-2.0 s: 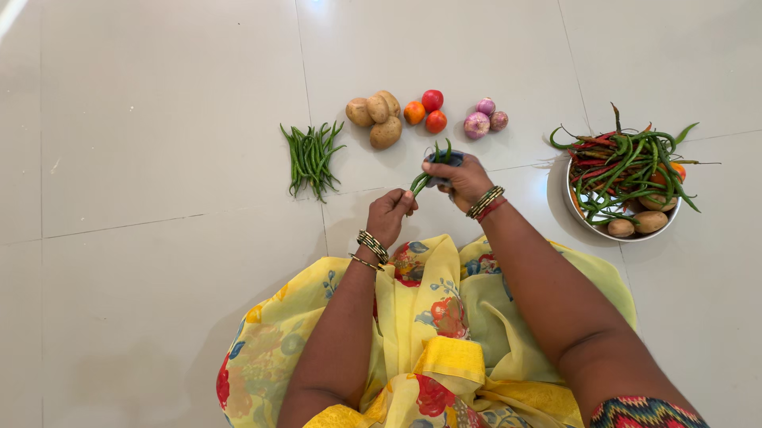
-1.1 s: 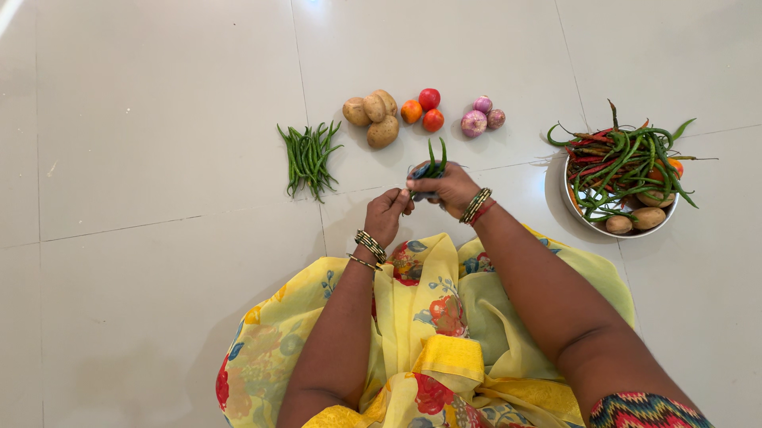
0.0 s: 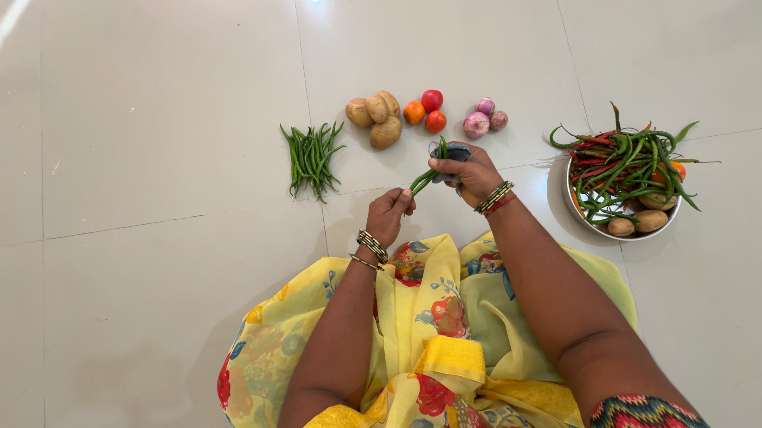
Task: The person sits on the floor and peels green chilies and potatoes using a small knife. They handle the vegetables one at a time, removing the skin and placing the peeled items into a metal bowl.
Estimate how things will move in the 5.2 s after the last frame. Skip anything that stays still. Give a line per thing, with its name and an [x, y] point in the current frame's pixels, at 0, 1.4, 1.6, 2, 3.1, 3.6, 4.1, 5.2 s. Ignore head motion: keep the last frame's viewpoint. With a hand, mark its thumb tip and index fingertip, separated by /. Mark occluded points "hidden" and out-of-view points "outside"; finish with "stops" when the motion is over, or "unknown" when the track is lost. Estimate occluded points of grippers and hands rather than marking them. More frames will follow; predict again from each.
small bunch of green chilies: [426, 177] [390, 149] [389, 148] [395, 150] [423, 168] [426, 168] stops
blue-grey cloth: [451, 159] [448, 158] [442, 161] [425, 174] [423, 179] [433, 166] [450, 155] [446, 159]
left hand: [408, 190]/[411, 208] [380, 177]/[387, 187] [380, 177]/[388, 186] [386, 177]/[390, 183] [410, 192]/[404, 193] [415, 193]/[407, 194] stops
right hand: [433, 162]/[437, 157] [471, 128]/[442, 137] [461, 132]/[433, 143] [430, 168]/[424, 164] [423, 178]/[417, 169] [436, 169]/[426, 152] [450, 152]/[445, 138] [440, 159]/[437, 142]

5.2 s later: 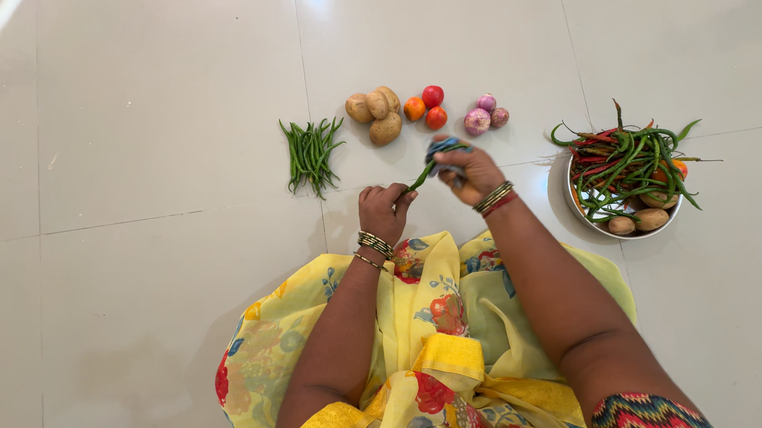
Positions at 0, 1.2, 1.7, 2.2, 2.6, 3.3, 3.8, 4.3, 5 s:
small bunch of green chilies: [427, 170] [435, 166] [427, 171] [421, 167] [425, 169] [418, 169] [422, 168] [319, 144] [266, 153]
blue-grey cloth: [445, 156] [428, 169] [431, 166] [449, 153] [429, 168] [445, 154] [431, 165] [461, 145] [458, 150]
left hand: [414, 192]/[406, 195] [410, 190]/[405, 194] [410, 190]/[405, 199] [409, 189]/[405, 201] [408, 189]/[404, 202] [404, 187]/[402, 201] [404, 186]/[402, 202] [324, 162]/[332, 170] [274, 173]/[277, 179]
right hand: [439, 156]/[435, 139] [418, 179]/[415, 161] [420, 176]/[418, 159] [440, 156]/[439, 138] [418, 179]/[416, 163] [434, 158]/[432, 146] [421, 173]/[420, 160] [449, 145]/[455, 136] [447, 151]/[448, 142]

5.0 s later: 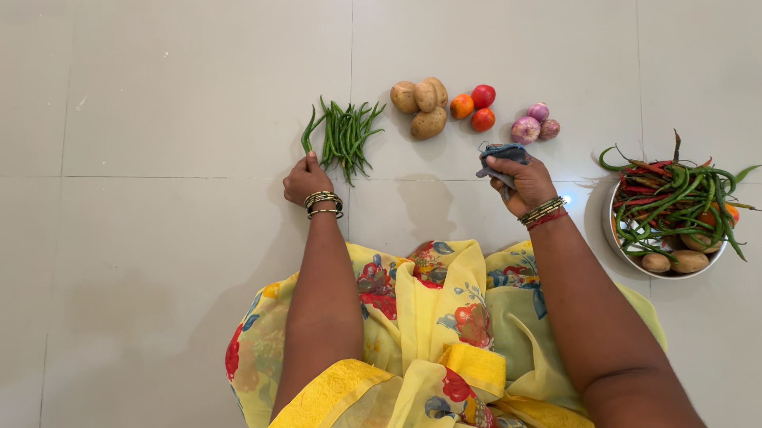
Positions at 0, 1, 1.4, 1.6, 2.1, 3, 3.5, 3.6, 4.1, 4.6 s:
blue-grey cloth: [502, 160] [503, 159] [535, 141] [581, 135] [697, 244] [636, 229] [641, 227] [639, 225] [619, 171] [462, 174]
light brown potato: [689, 262] [689, 262] [689, 262] [689, 262] [689, 262] [679, 224] [663, 230] [657, 232] [617, 193] [426, 197]
steel bowl of vegetables: [668, 221] [668, 221] [668, 221] [668, 221] [668, 221] [666, 193] [647, 200] stops
left hand: [310, 153]/[312, 159] [317, 155]/[304, 155] [297, 141]/[290, 141] [296, 160]/[294, 159] [315, 166]/[313, 166] [326, 169]/[323, 169] [338, 167]/[333, 171] [341, 168]/[336, 172] [350, 170]/[345, 173] [406, 183]/[403, 178]
right hand: [492, 159]/[494, 151] [497, 153]/[495, 152] [533, 136]/[536, 126] [582, 125]/[575, 126] [676, 244]/[683, 248] [616, 233]/[657, 218] [624, 232]/[655, 219] [623, 232]/[650, 221] [594, 180]/[620, 167] [445, 184]/[452, 168]

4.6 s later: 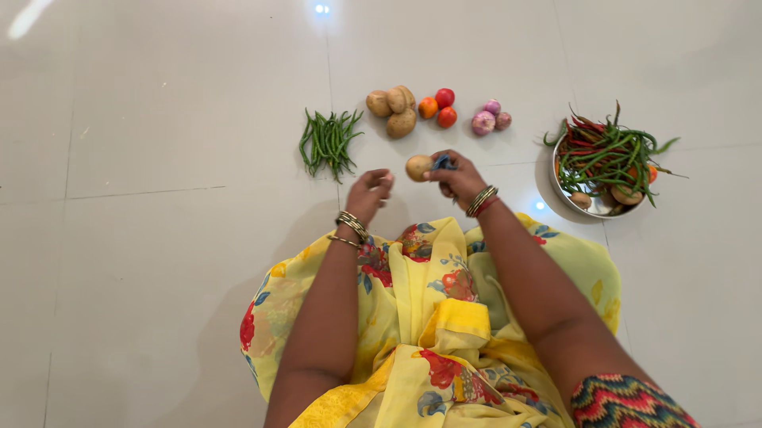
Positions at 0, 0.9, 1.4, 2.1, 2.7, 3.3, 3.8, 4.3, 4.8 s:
blue-grey cloth: [443, 164] [419, 179] [409, 185] [411, 196] [411, 179] [400, 175] stops
light brown potato: [419, 168] [417, 167] [413, 170] [413, 171] [409, 176] [403, 175] [408, 180] [407, 179] [403, 173]
right hand: [428, 175]/[433, 160] [427, 158]/[406, 157] [411, 178]/[402, 162] [405, 192]/[395, 175] [410, 180]/[403, 169] stops

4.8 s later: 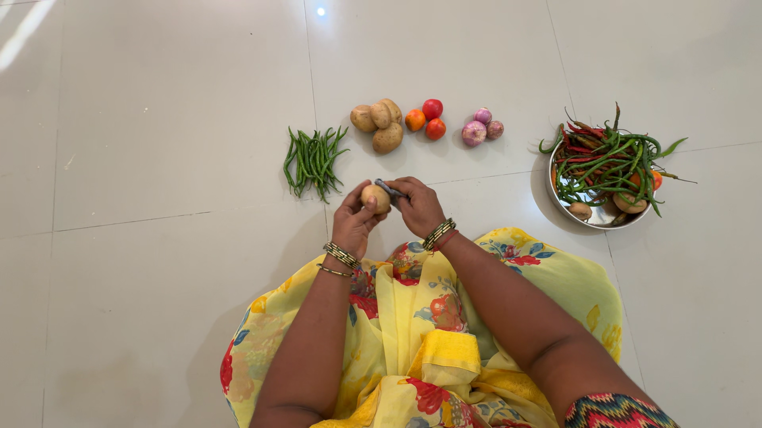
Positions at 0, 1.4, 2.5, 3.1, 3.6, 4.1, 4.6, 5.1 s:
blue-grey cloth: [388, 190] [387, 192] [376, 199] [386, 192] [386, 197] [381, 196] stops
right hand: [400, 194]/[387, 181] [398, 198]/[384, 181] [389, 207]/[372, 189] [397, 201]/[383, 183] [397, 203]/[381, 185] [392, 203]/[377, 186] stops

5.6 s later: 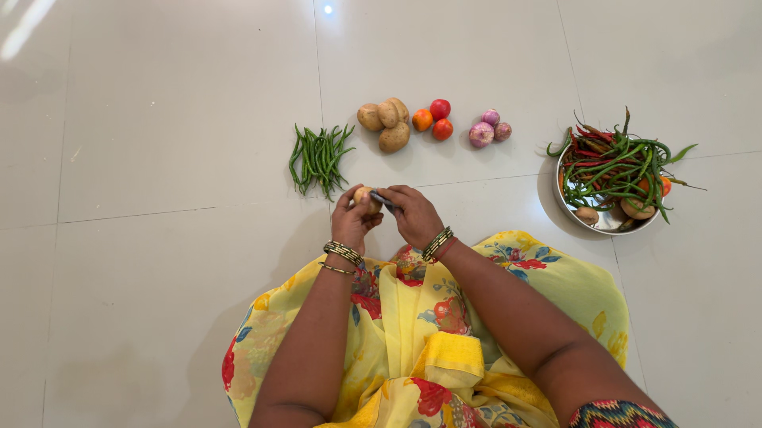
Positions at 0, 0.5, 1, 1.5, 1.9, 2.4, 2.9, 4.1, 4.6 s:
blue-grey cloth: [382, 199] [383, 201] [384, 200] [384, 197] [385, 201] [405, 207] [419, 203] [452, 194] [414, 200]
light brown potato: [367, 200] [368, 203] [366, 199] [376, 204] [376, 204] [355, 202] [351, 203] [371, 213] [402, 211]
left hand: [366, 195]/[363, 187] [367, 196]/[364, 189] [363, 195]/[362, 187] [377, 199]/[376, 191] [373, 197]/[374, 192] [347, 191]/[350, 195] [343, 192]/[344, 197] [355, 202]/[367, 205] [394, 201]/[399, 206]
right hand: [396, 206]/[380, 189] [397, 207]/[380, 189] [394, 206]/[382, 189] [395, 206]/[382, 188] [395, 207]/[381, 189] [417, 211]/[403, 198] [430, 211]/[420, 194] [451, 194]/[454, 188] [419, 210]/[415, 192]

